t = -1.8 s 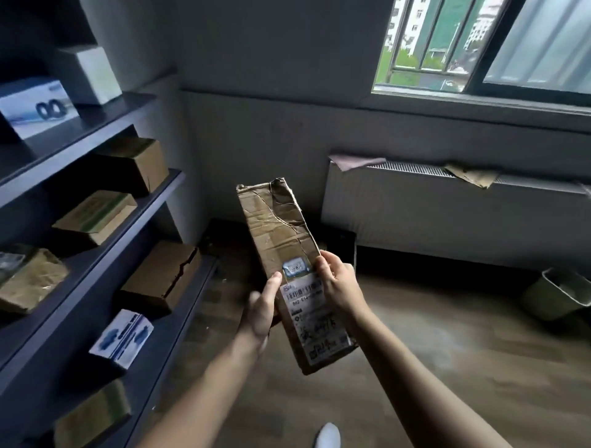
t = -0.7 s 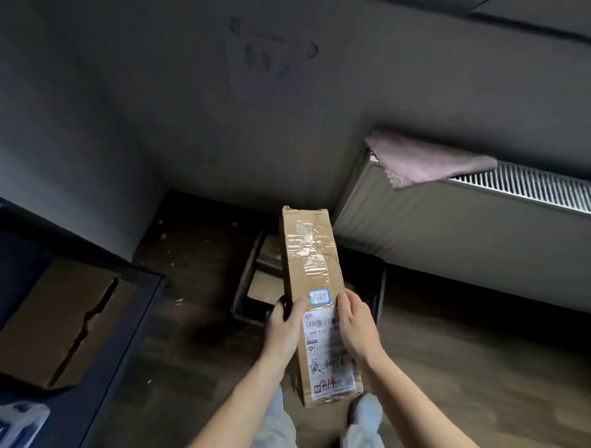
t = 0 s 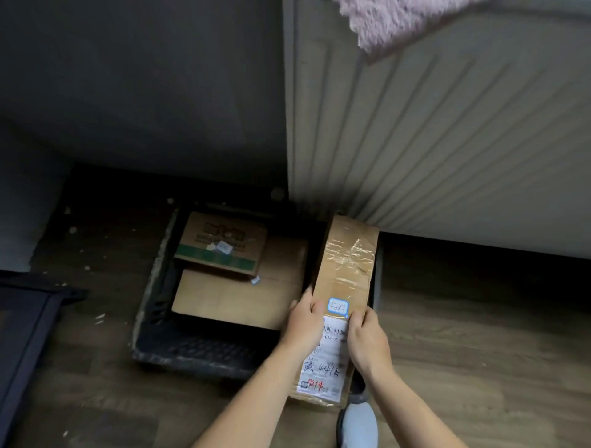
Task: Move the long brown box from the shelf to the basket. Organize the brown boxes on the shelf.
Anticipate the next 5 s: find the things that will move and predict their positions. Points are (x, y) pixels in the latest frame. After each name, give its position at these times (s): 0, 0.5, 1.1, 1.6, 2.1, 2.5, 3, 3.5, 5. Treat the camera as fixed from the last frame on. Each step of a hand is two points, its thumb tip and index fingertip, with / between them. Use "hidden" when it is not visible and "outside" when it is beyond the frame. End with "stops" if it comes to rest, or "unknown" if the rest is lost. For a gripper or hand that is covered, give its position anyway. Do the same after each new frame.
long brown taped box with shipping label: (338, 309) (341, 307) (337, 300) (339, 304) (341, 310) (340, 310) (337, 300) (330, 340) hidden
left hand: (319, 299)/(321, 282) (319, 302)/(318, 288) (315, 303)/(310, 295) (319, 283)/(321, 281) (320, 280)/(323, 295) (320, 283)/(322, 300) (319, 284)/(310, 283) (265, 293)/(275, 302) unknown
right hand: (359, 309)/(350, 309) (359, 309)/(358, 311) (356, 301)/(367, 292) (358, 285)/(364, 268) (363, 281)/(363, 280) (359, 284)/(360, 285) (364, 288)/(379, 276) (333, 294)/(348, 272) unknown

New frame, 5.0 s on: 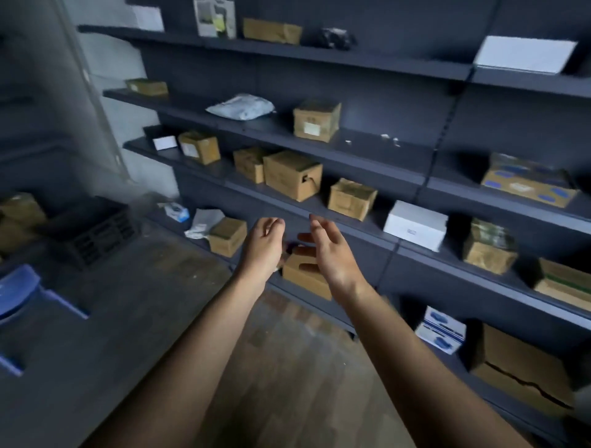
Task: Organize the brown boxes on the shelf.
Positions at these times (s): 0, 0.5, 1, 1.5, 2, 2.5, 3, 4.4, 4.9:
small flat brown box with green stripe: (148, 87) (148, 87) (148, 87) (148, 87) (148, 87) (146, 87) (163, 98) (161, 90) (167, 85)
left hand: (280, 218)/(286, 223) (135, 146)/(142, 150) (91, 93)/(96, 96) (71, 71)/(76, 73) (91, 68)/(95, 71) (106, 67)/(109, 68) (125, 80)/(130, 81) (125, 67)/(126, 74) (129, 68)/(131, 75)
right hand: (313, 219)/(307, 218) (161, 145)/(158, 145) (112, 95)/(110, 96) (91, 71)/(86, 70) (113, 68)/(115, 69) (135, 77)/(140, 78) (143, 81)/(150, 83) (136, 69)/(137, 76) (128, 69)/(147, 76)

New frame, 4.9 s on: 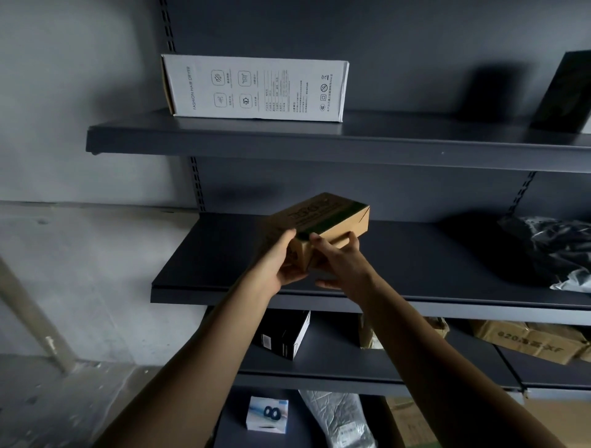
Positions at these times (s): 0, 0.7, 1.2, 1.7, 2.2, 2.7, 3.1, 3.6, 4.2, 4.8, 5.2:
small flat brown box with green stripe: (319, 224) (307, 233) (312, 240) (316, 236) (302, 233) (314, 255) (319, 225) (299, 232) (282, 245) (268, 238) (268, 238)
left hand: (298, 229)/(307, 245) (267, 247)/(272, 238) (267, 228)/(262, 228) (271, 246)/(267, 225) (298, 238)/(306, 246) (280, 253)/(283, 235) (286, 222)/(281, 227) (267, 225)/(268, 229) (232, 228)/(224, 218) (373, 245)/(376, 233) outside
right hand: (311, 237)/(336, 232) (360, 231)/(359, 235) (371, 228)/(353, 236) (348, 253)/(360, 239) (348, 231)/(351, 232) (342, 242)/(346, 234) (321, 248)/(347, 218) (330, 256)/(337, 225) (308, 265)/(310, 239) (431, 260)/(433, 251) outside

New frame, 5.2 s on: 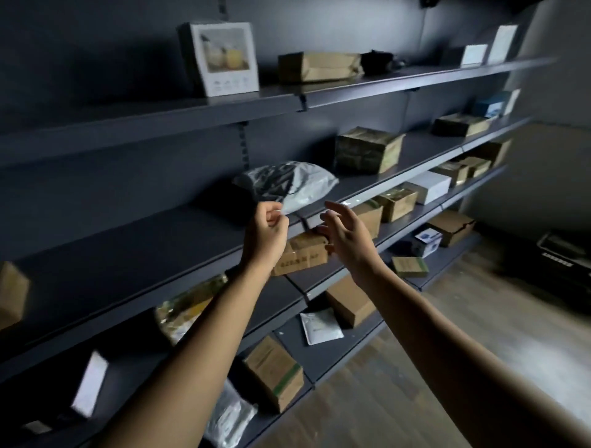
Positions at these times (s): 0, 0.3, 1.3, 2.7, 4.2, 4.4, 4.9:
tall brown box with green top and red handwriting: (494, 151) (494, 151) (494, 151) (494, 151) (513, 153) (523, 154) (544, 148)
left hand: (280, 215)/(282, 207) (403, 198)/(404, 192) (587, 143)/(586, 141) (533, 135)/(531, 134) (525, 148)/(513, 152) (536, 150)/(518, 150) (559, 143)/(536, 146)
right hand: (325, 210)/(321, 203) (447, 195)/(437, 191) outside (563, 127)/(557, 129) (529, 143)/(530, 145) (541, 144)/(536, 147) (566, 132)/(562, 140)

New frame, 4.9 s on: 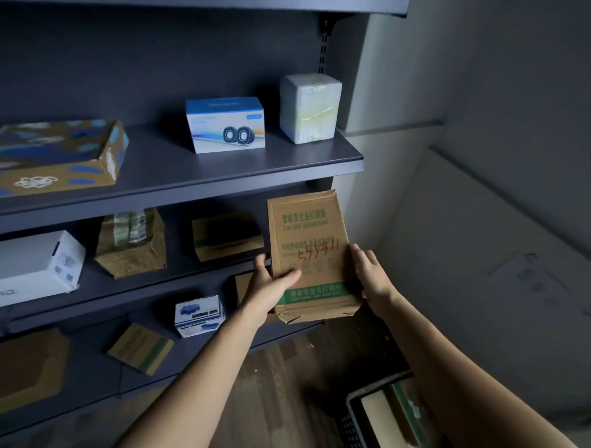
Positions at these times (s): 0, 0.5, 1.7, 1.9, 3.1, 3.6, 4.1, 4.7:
tall brown box with green top and red handwriting: (312, 257) (326, 251) (325, 244) (328, 247) (320, 244) (328, 250) (329, 257) (331, 255)
left hand: (300, 270)/(266, 254) (305, 268)/(283, 250) (311, 253)/(301, 249) (308, 260)/(300, 252) (302, 243)/(297, 245) (296, 250)/(284, 238) (300, 227)/(291, 244) (298, 244)/(289, 242)
right hand: (352, 242)/(348, 258) (357, 242)/(359, 247) (369, 229)/(361, 227) (366, 234)/(374, 232) (365, 223)/(352, 221) (361, 235)/(373, 232) (373, 222)/(357, 230) (362, 228)/(371, 231)

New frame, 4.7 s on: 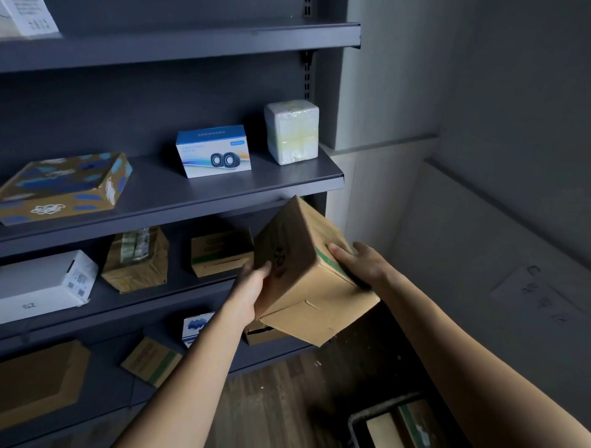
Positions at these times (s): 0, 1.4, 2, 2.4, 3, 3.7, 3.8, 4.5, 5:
tall brown box with green top and red handwriting: (309, 270) (306, 261) (301, 243) (302, 271) (303, 273) (302, 245) (300, 244) (299, 231) (299, 231)
left hand: (270, 259)/(266, 258) (279, 256)/(273, 253) (275, 266)/(265, 244) (278, 273)/(257, 250) (264, 271)/(260, 264) (294, 249)/(280, 239) (293, 248)/(279, 238) (284, 254)/(278, 244) (211, 266)/(213, 261)
right hand: (328, 244)/(345, 246) (346, 247)/(337, 255) (334, 246)/(332, 243) (333, 231)/(326, 240) (304, 270)/(321, 253) (314, 249)/(322, 235) (315, 251)/(323, 236) (307, 249)/(307, 239) (251, 263)/(256, 251)

